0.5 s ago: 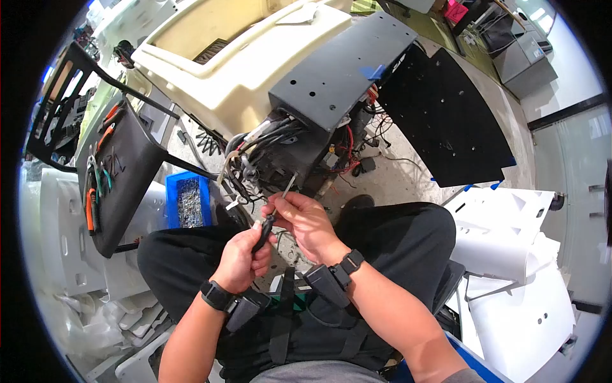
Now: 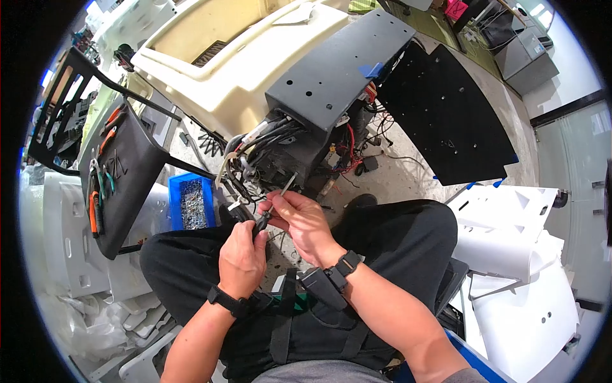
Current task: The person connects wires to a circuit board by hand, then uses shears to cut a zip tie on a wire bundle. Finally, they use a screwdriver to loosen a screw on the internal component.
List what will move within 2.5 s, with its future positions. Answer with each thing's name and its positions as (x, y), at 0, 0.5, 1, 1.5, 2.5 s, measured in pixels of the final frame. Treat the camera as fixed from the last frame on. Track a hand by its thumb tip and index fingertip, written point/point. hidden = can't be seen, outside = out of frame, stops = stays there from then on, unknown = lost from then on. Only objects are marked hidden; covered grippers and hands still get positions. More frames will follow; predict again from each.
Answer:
left hand: (265, 232)/(255, 226) (257, 221)/(270, 237) (254, 227)/(254, 230) (260, 236)/(253, 228) (263, 231)/(263, 235)

